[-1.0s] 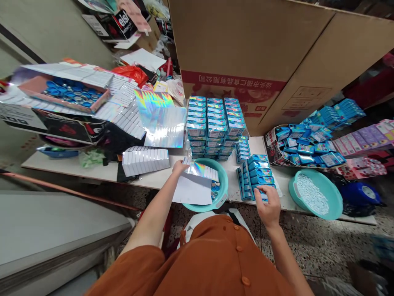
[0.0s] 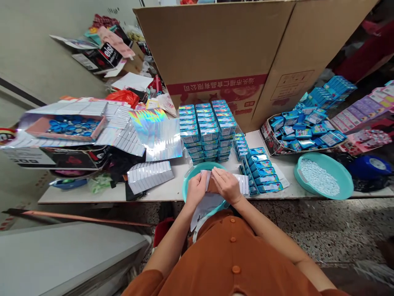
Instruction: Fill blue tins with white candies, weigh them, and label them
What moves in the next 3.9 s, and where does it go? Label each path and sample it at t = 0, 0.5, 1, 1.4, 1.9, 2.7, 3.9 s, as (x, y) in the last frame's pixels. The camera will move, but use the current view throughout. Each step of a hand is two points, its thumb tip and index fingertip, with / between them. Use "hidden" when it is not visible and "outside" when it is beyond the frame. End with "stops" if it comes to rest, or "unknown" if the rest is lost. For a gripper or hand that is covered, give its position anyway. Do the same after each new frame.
holographic label sheet with white backing: (212, 189) (213, 190) (212, 188) (211, 183) (203, 178) stops
thin holographic label strip: hidden hidden hidden (226, 178) (256, 172) (262, 170) (262, 171)
left hand: (207, 172)/(207, 183) (207, 171)/(207, 181) (204, 171)/(205, 181) (200, 166)/(201, 168) (244, 172)/(245, 172) (257, 171)/(256, 172) (257, 173)/(253, 173)
right hand: (214, 179)/(210, 171) (216, 180)/(210, 172) (214, 179)/(209, 175) (233, 180)/(230, 180) (268, 171)/(268, 173) (268, 169)/(267, 171) (265, 170)/(276, 171)

